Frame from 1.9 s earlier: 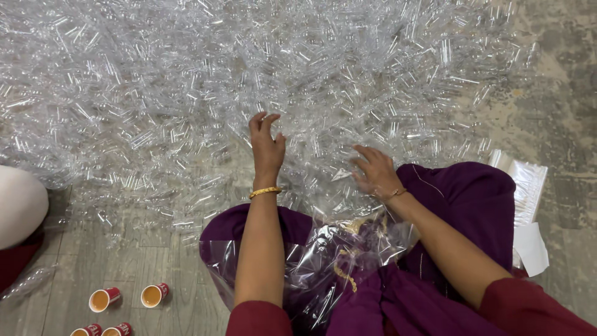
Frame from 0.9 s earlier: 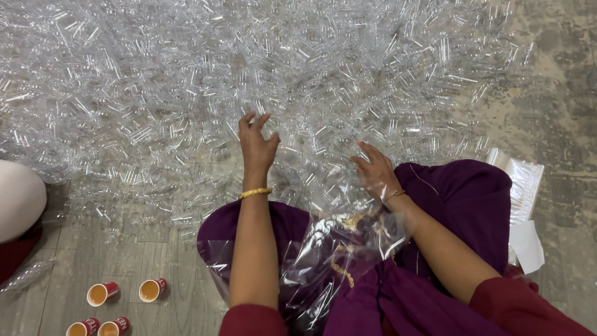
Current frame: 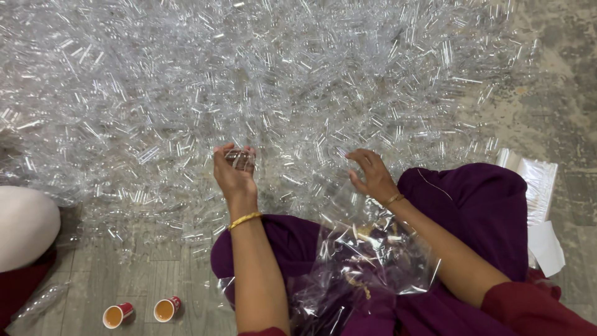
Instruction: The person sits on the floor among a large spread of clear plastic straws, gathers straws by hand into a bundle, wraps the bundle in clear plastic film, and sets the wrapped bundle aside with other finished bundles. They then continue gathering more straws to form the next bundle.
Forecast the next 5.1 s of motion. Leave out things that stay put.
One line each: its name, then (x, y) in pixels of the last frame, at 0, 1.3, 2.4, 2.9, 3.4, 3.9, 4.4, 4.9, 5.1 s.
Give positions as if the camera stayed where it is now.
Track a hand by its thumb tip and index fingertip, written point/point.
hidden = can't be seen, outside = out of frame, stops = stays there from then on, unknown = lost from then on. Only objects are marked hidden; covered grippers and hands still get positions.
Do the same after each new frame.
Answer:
bundle of clear plastic pieces: (240, 160) (270, 154) stops
left hand: (215, 149)/(230, 147) (256, 134)/(268, 136) (245, 135)/(259, 133) (245, 134)/(259, 133) (245, 134)/(259, 133) (244, 134)/(259, 132) (244, 135)/(258, 132) (246, 134)/(260, 133) (248, 133)/(262, 132)
right hand: (350, 174)/(349, 157) (341, 188)/(332, 156) (344, 185)/(339, 157) (344, 185)/(339, 156) (344, 186)/(339, 156) (350, 194)/(339, 157) (349, 192)/(340, 157) (350, 191)/(340, 157) (347, 187)/(339, 155)

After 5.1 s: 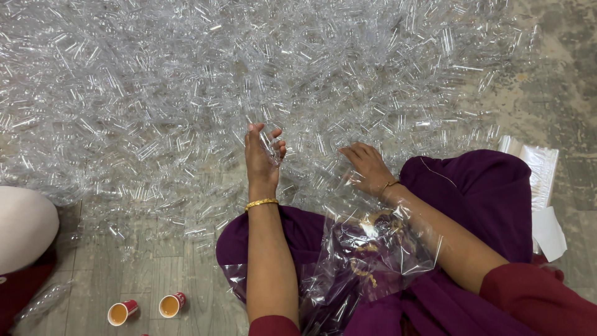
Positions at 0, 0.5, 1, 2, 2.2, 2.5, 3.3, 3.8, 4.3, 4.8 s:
bundle of clear plastic pieces: (270, 146) (269, 145) (269, 144) (269, 144) (282, 140) (319, 153) (303, 136) stops
left hand: (249, 126)/(262, 126) (249, 125)/(262, 125) (249, 125)/(262, 125) (249, 126)/(261, 125) (272, 123)/(282, 121) (321, 140)/(322, 129) (303, 129)/(300, 116) (296, 126)/(297, 118) (293, 125)/(295, 119) (302, 126)/(298, 121)
right hand: (349, 179)/(340, 147) (345, 178)/(340, 148) (343, 178)/(339, 147) (344, 176)/(343, 149) (353, 149)/(352, 139) (349, 125)/(347, 133) (343, 164)/(336, 151) (353, 158)/(344, 151) (359, 158)/(351, 150) (368, 155)/(364, 140)

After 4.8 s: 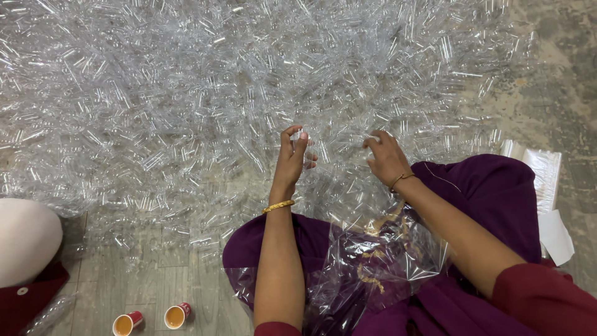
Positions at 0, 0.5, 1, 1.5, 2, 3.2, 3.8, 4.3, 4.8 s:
bundle of clear plastic pieces: (306, 147) (322, 160) (331, 156) (335, 159) (315, 145) (327, 152) (340, 144) (301, 141) (307, 142)
left hand: (303, 134)/(300, 129) (329, 155)/(322, 139) (333, 151)/(332, 134) (338, 153)/(340, 138) (309, 135)/(305, 119) (314, 139)/(324, 129) (343, 158)/(334, 131) (307, 154)/(284, 118) (300, 168)/(298, 137)
right hand: (369, 161)/(365, 147) (373, 141)/(373, 129) (345, 154)/(342, 137) (352, 148)/(345, 137) (369, 170)/(364, 152) (357, 131)/(338, 120) (358, 117)/(352, 109) (357, 154)/(350, 131) (374, 116)/(368, 105)

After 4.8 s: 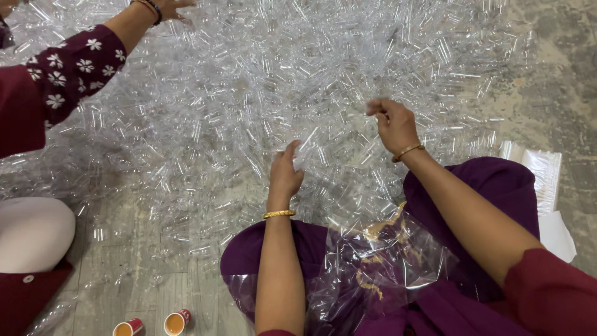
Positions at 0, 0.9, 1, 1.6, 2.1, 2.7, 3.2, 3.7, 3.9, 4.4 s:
bundle of clear plastic pieces: (306, 145) (312, 138) (313, 136) (333, 137) (317, 128) (327, 123) (340, 121) (323, 98) (319, 101) (317, 94)
left hand: (299, 172)/(297, 140) (302, 169)/(297, 138) (302, 169)/(298, 138) (320, 176)/(317, 143) (311, 167)/(299, 139) (304, 169)/(299, 140) (319, 170)/(309, 144) (316, 156)/(301, 132) (315, 155)/(299, 134) (314, 149)/(299, 132)
right hand: (373, 118)/(366, 107) (368, 162)/(358, 144) (366, 160)/(361, 140) (371, 97)/(357, 96) (362, 174)/(350, 160) (382, 117)/(375, 92) (375, 109)/(353, 81) (332, 154)/(326, 126) (320, 172)/(313, 141) (321, 174)/(315, 140)

